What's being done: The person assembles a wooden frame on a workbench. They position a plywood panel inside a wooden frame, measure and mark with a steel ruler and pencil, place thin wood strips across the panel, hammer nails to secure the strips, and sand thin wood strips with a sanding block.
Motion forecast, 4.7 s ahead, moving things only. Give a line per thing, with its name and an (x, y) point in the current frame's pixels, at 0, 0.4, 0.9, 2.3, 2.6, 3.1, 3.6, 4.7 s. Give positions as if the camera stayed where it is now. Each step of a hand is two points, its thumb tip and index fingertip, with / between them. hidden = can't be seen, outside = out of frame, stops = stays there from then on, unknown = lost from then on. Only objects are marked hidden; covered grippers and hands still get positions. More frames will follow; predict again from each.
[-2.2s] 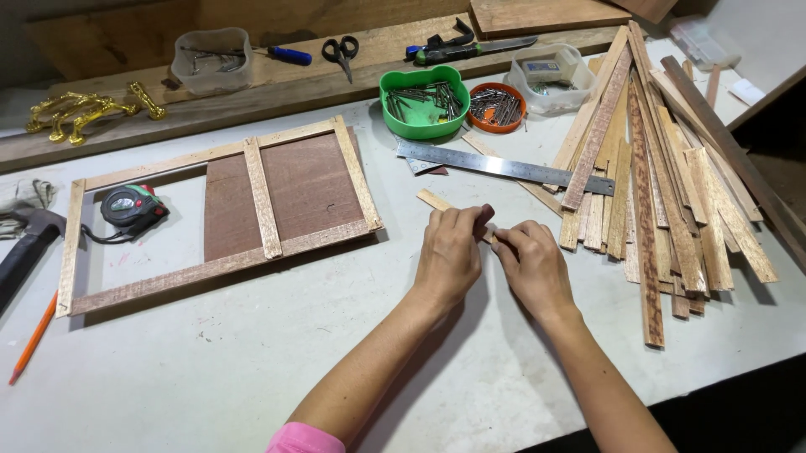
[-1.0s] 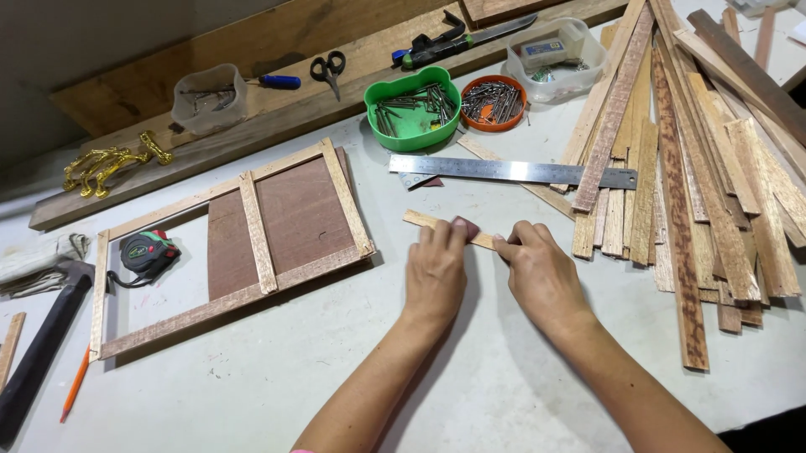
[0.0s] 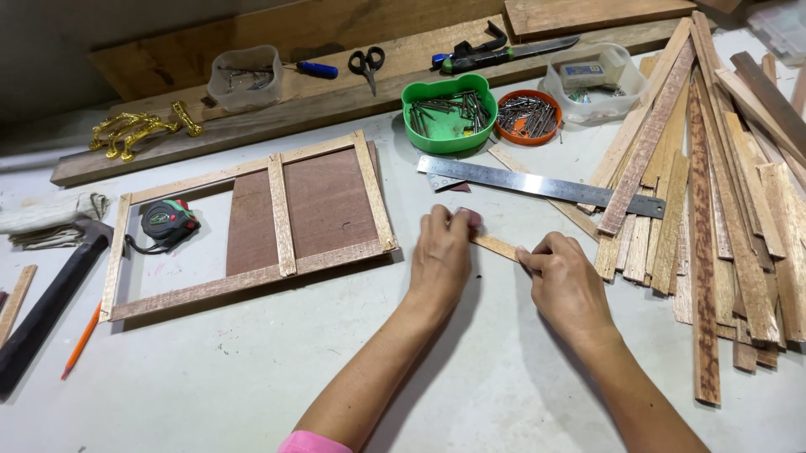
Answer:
maroon folded sandpaper block: (470, 219) (513, 239) (514, 247) (519, 244) (451, 208) (458, 215) (515, 238) (446, 213)
left hand: (452, 231)/(461, 220) (506, 251)/(509, 240) (507, 253)/(509, 247) (506, 252)/(516, 247) (444, 215)/(447, 209) (451, 223)/(455, 219) (499, 247)/(507, 237) (433, 220)/(435, 214)

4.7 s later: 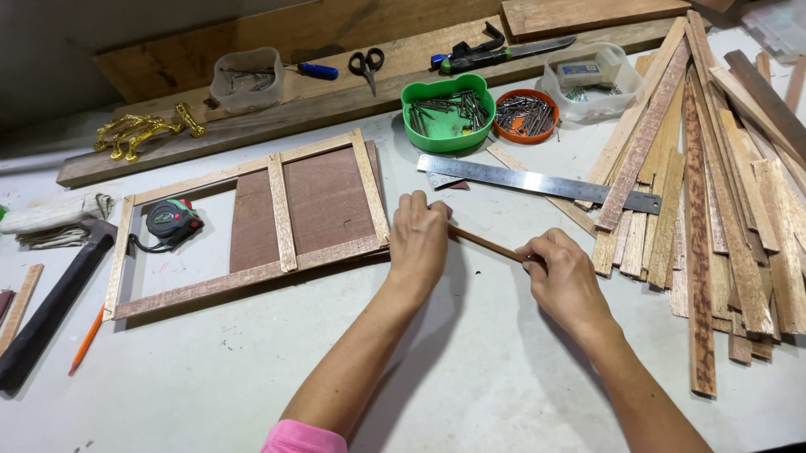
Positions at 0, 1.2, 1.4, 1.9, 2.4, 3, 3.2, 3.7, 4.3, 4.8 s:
maroon folded sandpaper block: (445, 213) (498, 234) (443, 214) (491, 232) (513, 246) (496, 236) (496, 235) (496, 238) (448, 209) (443, 211)
left hand: (431, 220)/(433, 214) (492, 247)/(498, 236) (439, 223)/(440, 215) (482, 242)/(490, 234) (495, 252)/(502, 245) (477, 242)/(485, 234) (483, 245)/(492, 236) (480, 244)/(486, 236) (446, 221)/(447, 212) (438, 222)/(440, 212)
right hand: (526, 263)/(523, 259) (521, 278)/(518, 252) (522, 277)/(520, 252) (525, 279)/(520, 251) (526, 285)/(520, 255) (525, 281)/(520, 255) (527, 279)/(520, 253) (528, 286)/(518, 256) (517, 263)/(515, 247) (521, 258)/(518, 259)

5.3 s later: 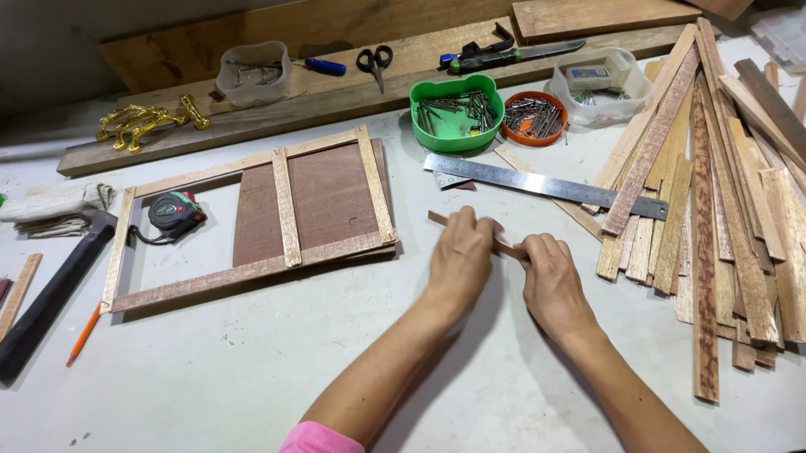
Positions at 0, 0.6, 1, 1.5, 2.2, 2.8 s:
maroon folded sandpaper block: (494, 228) (510, 242) (450, 213) (453, 217) (453, 216) hidden
left hand: (479, 242)/(487, 228) (496, 246)/(501, 240) (440, 225)/(446, 215) (446, 227)/(450, 218) (445, 225)/(448, 217) (460, 257)/(453, 260)

